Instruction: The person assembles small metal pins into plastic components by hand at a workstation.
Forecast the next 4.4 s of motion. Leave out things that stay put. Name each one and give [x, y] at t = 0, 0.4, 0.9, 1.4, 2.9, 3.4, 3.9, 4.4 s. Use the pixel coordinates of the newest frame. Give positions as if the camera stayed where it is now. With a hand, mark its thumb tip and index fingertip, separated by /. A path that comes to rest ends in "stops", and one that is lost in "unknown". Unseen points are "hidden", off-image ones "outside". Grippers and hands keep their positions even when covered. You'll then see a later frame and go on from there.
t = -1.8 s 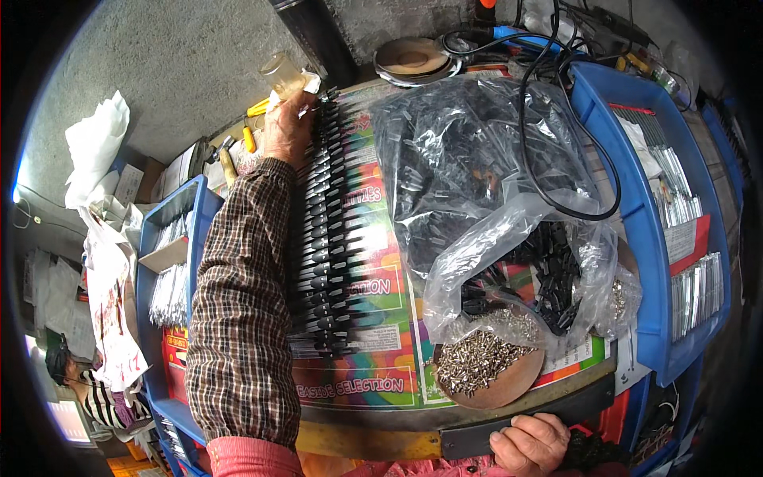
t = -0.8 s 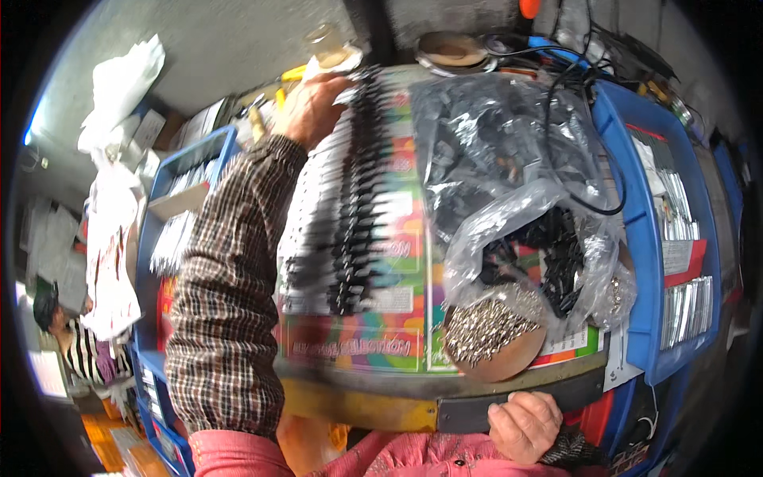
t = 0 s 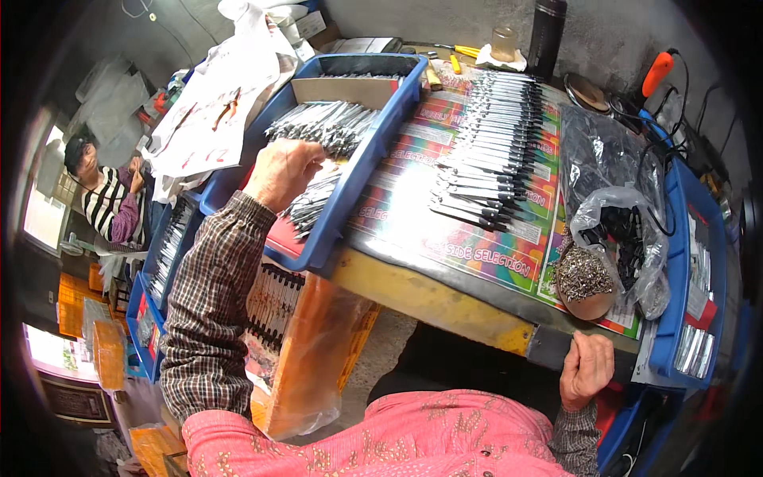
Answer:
silver metal compass leg: hidden hidden hidden hidden hidden [395, 192] [420, 228] [458, 254]
left hand: [316, 163]/[315, 160] [320, 174]/[323, 170] [323, 173]/[324, 173] [310, 183]/[307, 179] [303, 173]/[308, 171] [388, 222]/[391, 216] [418, 257]/[418, 253] [454, 276]/[456, 273]
right hand: [576, 341]/[580, 333] [577, 339]/[583, 329] [578, 340]/[582, 330] [585, 352]/[590, 344] [692, 322]/[693, 309] [693, 324]/[692, 312] [693, 323]/[695, 309] [689, 332]/[692, 332]

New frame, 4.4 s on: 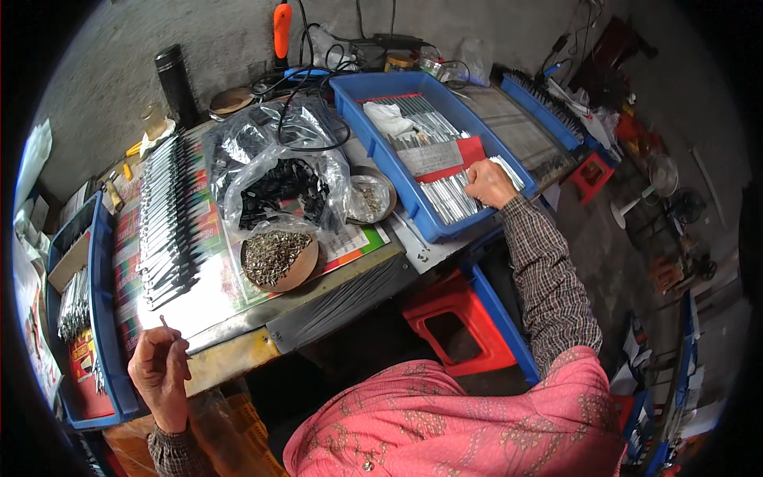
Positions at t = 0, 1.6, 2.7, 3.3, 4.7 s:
silver metal compass leg: [166, 327] [308, 359] [309, 356] [303, 349] [291, 341]
silver metal compass leg: [469, 176] [316, 356] [316, 354] [309, 346] [295, 344]
left hand: [177, 341]/[174, 340] [304, 355]/[308, 347] [307, 355]/[310, 345] [300, 345]/[302, 336] [295, 352]/[288, 341]
right hand: [469, 188]/[473, 185] [318, 364]/[294, 327] [319, 362]/[291, 329] [311, 357]/[284, 320] [319, 218]/[320, 212]

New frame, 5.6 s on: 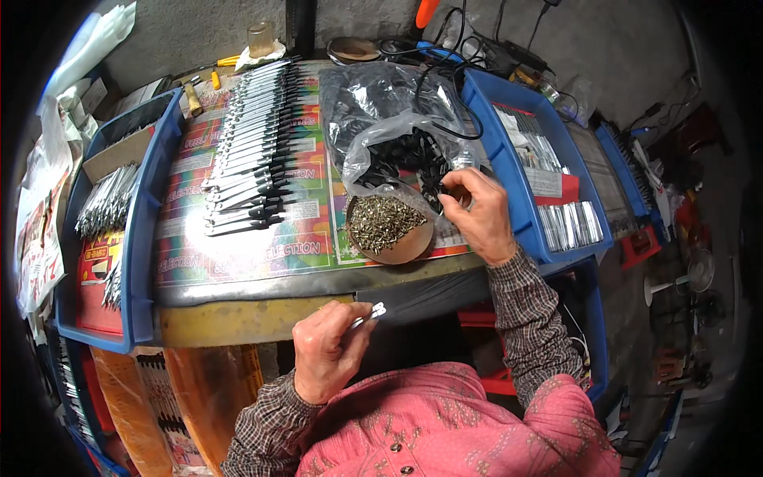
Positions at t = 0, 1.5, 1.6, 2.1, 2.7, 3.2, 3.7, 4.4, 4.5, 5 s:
silver metal compass leg: [368, 312] [391, 353] [393, 355] [392, 364] hidden hidden hidden hidden hidden hidden
silver metal compass leg: [372, 317] [393, 355] [395, 357] [394, 365] hidden hidden hidden hidden hidden hidden
black plastic compass head: [446, 191] [404, 345] [405, 346] [403, 354] [408, 360] [405, 365] [407, 374] [406, 367] [405, 365] [379, 341]
left hand: [367, 321]/[367, 312] [387, 357]/[391, 346] [389, 358]/[391, 348] [387, 366]/[392, 356] [392, 372]/[396, 362] [394, 378]/[394, 367] [397, 382]/[395, 374] [395, 376]/[394, 367] [393, 373]/[392, 364] [367, 348]/[366, 341]
right hand: [442, 200]/[446, 187] [414, 327]/[413, 325] [414, 331]/[413, 330] [410, 340]/[405, 338] [410, 366]/[405, 355] [406, 370]/[402, 362] [406, 377]/[404, 367] [406, 372]/[403, 360] [406, 370]/[403, 356] [414, 269]/[416, 251]

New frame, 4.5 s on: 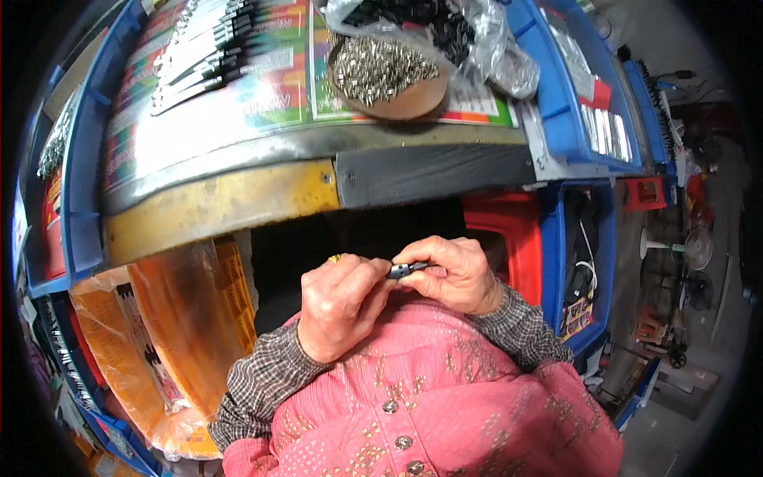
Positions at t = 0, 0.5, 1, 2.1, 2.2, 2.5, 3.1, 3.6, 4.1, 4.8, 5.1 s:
black plastic compass head: [402, 271] [369, 235] [354, 226] [369, 246] [370, 248] [370, 251] [366, 252] [360, 227] [348, 222] [359, 235] [356, 246]
left hand: [385, 281]/[385, 268] [352, 245]/[351, 235] [338, 239]/[333, 228] [356, 256]/[353, 243] [362, 261]/[355, 250] [359, 260]/[360, 247] [353, 262]/[356, 248] [341, 243]/[338, 229] [330, 239]/[326, 225] [345, 246]/[339, 235] [349, 253]/[343, 241]
right hand: [402, 278]/[400, 257] [421, 140]/[425, 114] [394, 138]/[395, 96] [382, 229]/[387, 220] [380, 237]/[385, 229] [381, 241]/[385, 230] [386, 260]/[379, 242] [408, 138]/[405, 110] [400, 131]/[399, 107] [378, 213]/[381, 199] [373, 246]/[371, 230]

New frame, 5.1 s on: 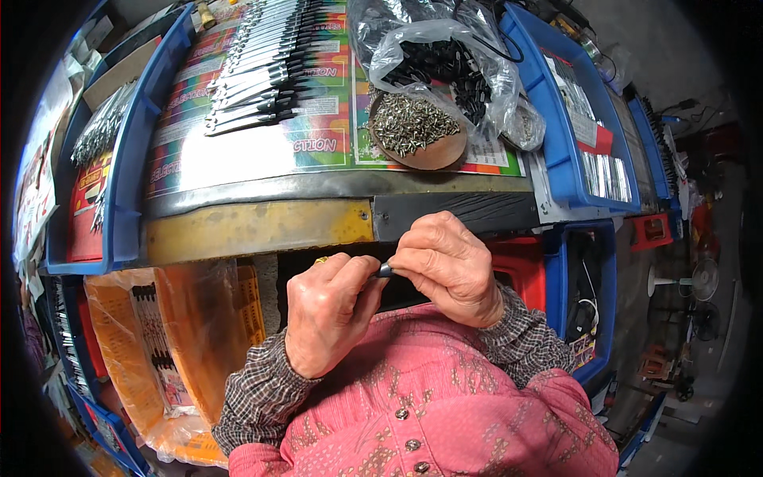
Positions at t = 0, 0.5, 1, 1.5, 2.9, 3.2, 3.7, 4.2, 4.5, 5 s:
black plastic compass head: [384, 271] [376, 269] [349, 206] [269, 44] outside outside outside hidden hidden hidden
left hand: [376, 277]/[373, 265] [367, 278]/[370, 263] [333, 220]/[330, 208] [255, 55]/[254, 42] outside outside outside outside [219, 26]/[224, 20] [111, 166]/[110, 166]
right hand: [398, 272]/[398, 257] [404, 286]/[388, 264] [427, 215]/[428, 195] [428, 205]/[434, 187] [425, 235]/[428, 203] unknown

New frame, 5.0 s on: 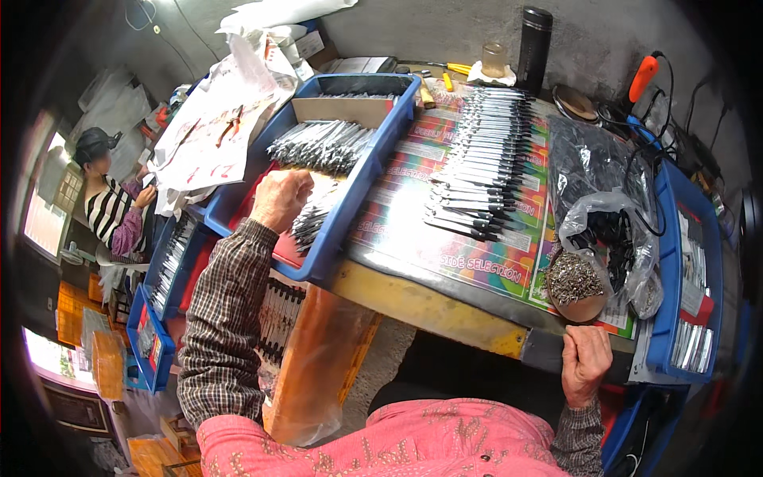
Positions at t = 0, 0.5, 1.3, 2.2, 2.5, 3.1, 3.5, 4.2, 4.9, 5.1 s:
silver metal compass leg: hidden hidden hidden [423, 227] [453, 256] [494, 317] [540, 364] [541, 385] [542, 381] hidden
silver metal compass leg: hidden hidden hidden hidden [692, 321] [700, 333] [615, 379] [546, 387] stops
left hand: [309, 188]/[307, 187] [307, 193]/[308, 192] [275, 169]/[275, 164] [408, 232]/[423, 203] [450, 263]/[466, 239] [496, 308]/[504, 301] [549, 363]/[552, 346] [542, 382]/[548, 375] [541, 382]/[548, 374] unknown
right hand: [566, 338]/[571, 329] [569, 334]/[573, 327] [653, 343]/[658, 340] [689, 327]/[692, 314] [689, 328]/[694, 316] [696, 333]/[699, 329] [613, 377]/[613, 365] [535, 396]/[555, 353] stops

